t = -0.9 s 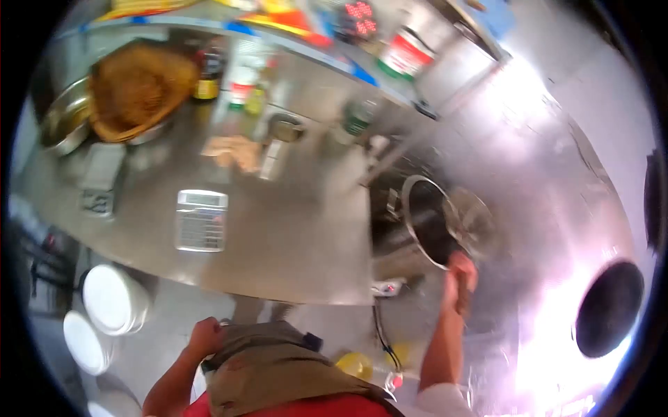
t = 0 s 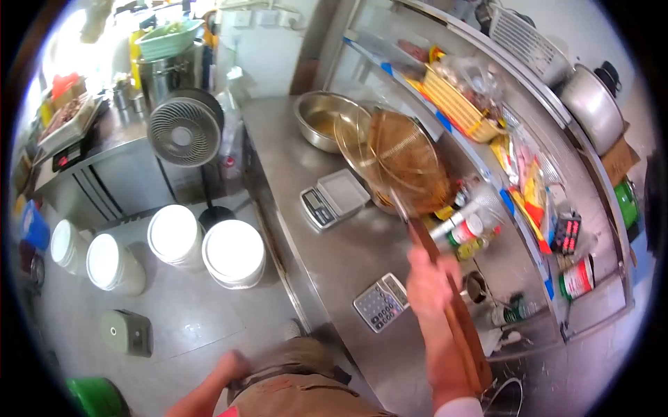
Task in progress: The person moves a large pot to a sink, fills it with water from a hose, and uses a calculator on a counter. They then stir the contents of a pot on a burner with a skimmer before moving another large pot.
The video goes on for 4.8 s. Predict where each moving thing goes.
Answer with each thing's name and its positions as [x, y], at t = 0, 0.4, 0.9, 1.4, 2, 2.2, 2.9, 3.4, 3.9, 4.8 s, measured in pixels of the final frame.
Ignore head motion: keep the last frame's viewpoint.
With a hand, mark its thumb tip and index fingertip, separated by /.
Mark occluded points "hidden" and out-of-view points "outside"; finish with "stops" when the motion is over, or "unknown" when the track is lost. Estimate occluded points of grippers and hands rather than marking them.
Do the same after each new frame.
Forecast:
wire skimmer with wooden handle: [409, 221] [344, 121] hidden hidden hidden hidden hidden hidden hidden hidden
left hand: [247, 366]/[240, 367] [251, 410]/[251, 416] outside outside outside outside outside outside outside outside
right hand: [446, 261]/[434, 263] [358, 116]/[358, 116] [348, 120]/[346, 118] [282, 218]/[281, 222] outside outside outside outside outside outside

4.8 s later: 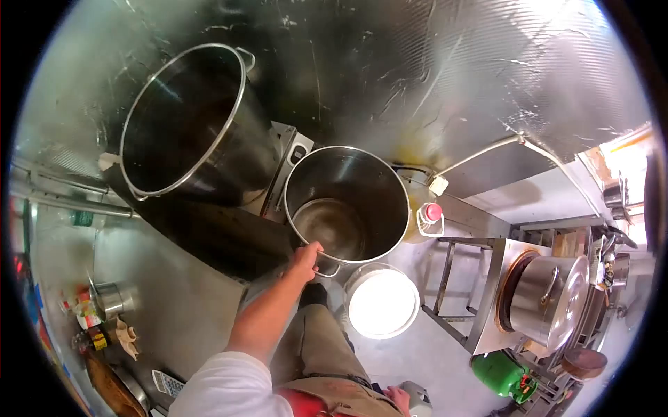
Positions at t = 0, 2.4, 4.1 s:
large empty steel stockpot: [345, 205] [366, 267] hidden
left hand: [321, 248]/[318, 251] [339, 319]/[337, 314] unknown
right hand: [390, 388]/[388, 388] outside/[345, 416] unknown

